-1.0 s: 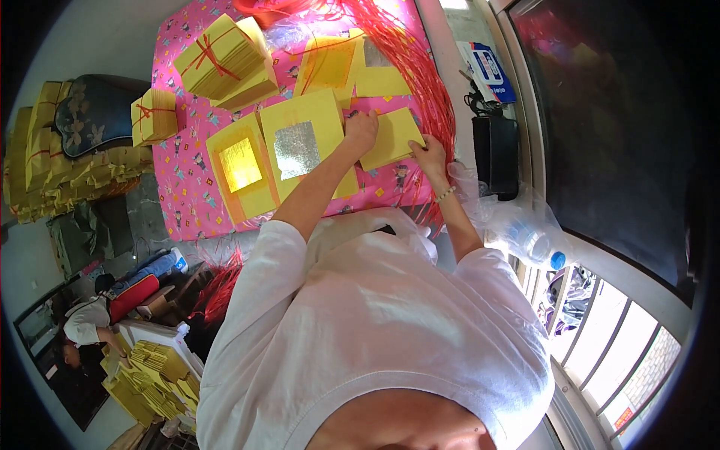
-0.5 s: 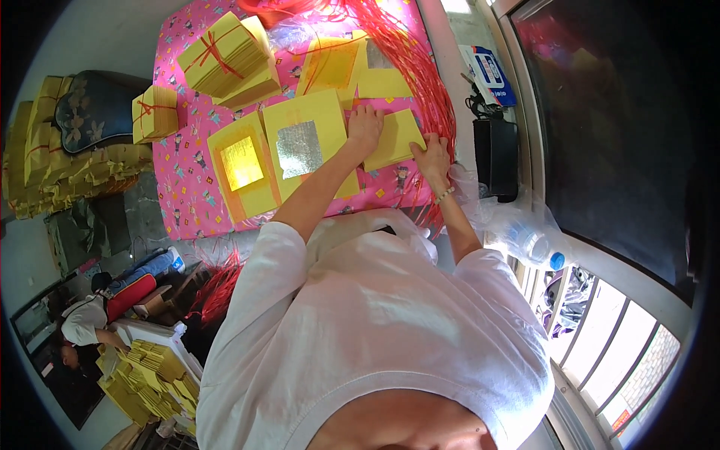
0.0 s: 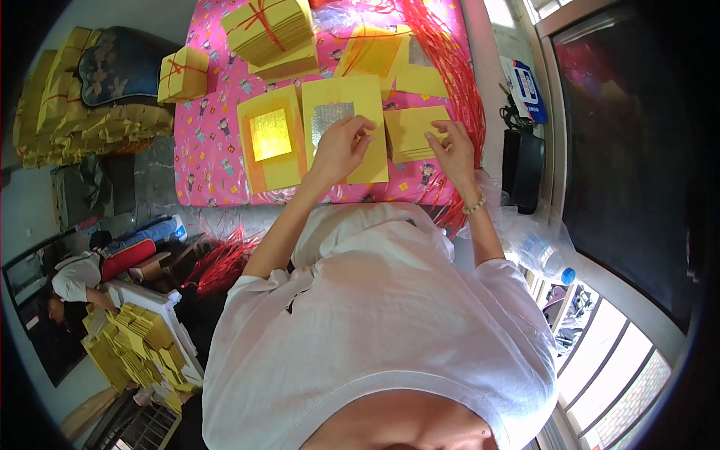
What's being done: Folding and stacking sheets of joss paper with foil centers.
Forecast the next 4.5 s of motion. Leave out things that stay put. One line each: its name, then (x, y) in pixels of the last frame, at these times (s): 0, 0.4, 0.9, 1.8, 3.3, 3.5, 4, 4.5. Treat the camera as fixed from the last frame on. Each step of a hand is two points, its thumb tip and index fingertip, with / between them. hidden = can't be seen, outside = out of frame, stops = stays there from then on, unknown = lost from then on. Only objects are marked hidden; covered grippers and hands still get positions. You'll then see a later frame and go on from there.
yellow joss paper with silver foil center: (343, 124) (343, 124) (346, 129) (346, 125) (349, 110) (357, 112) (364, 118) (367, 118)
left hand: (370, 142)/(368, 130) (337, 187)/(332, 170) (335, 184)/(329, 173) (338, 180)/(329, 169) (333, 131)/(319, 99) (340, 128)/(332, 98) (340, 107)/(348, 97) (344, 106)/(353, 99)
right hand: (431, 135)/(440, 124) (373, 182)/(370, 160) (372, 180)/(374, 175) (369, 169)/(375, 166) (353, 138)/(359, 105) (359, 123)/(364, 98) (369, 115)/(365, 106) (373, 115)/(368, 104)

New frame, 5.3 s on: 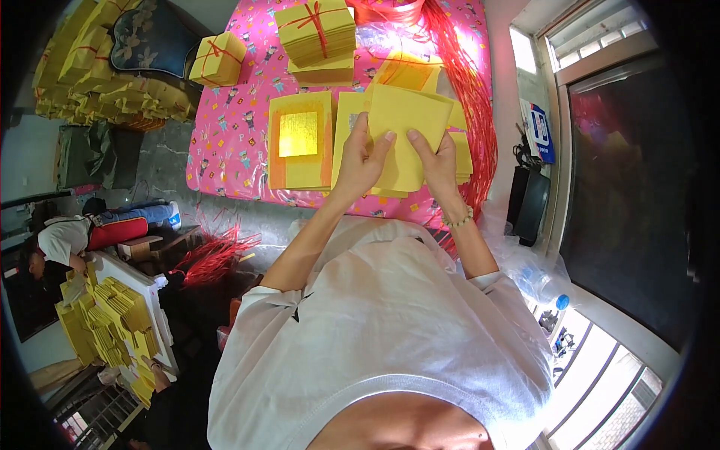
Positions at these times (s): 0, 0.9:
right hand: (409, 132)/(413, 118) (407, 127)/(399, 127)

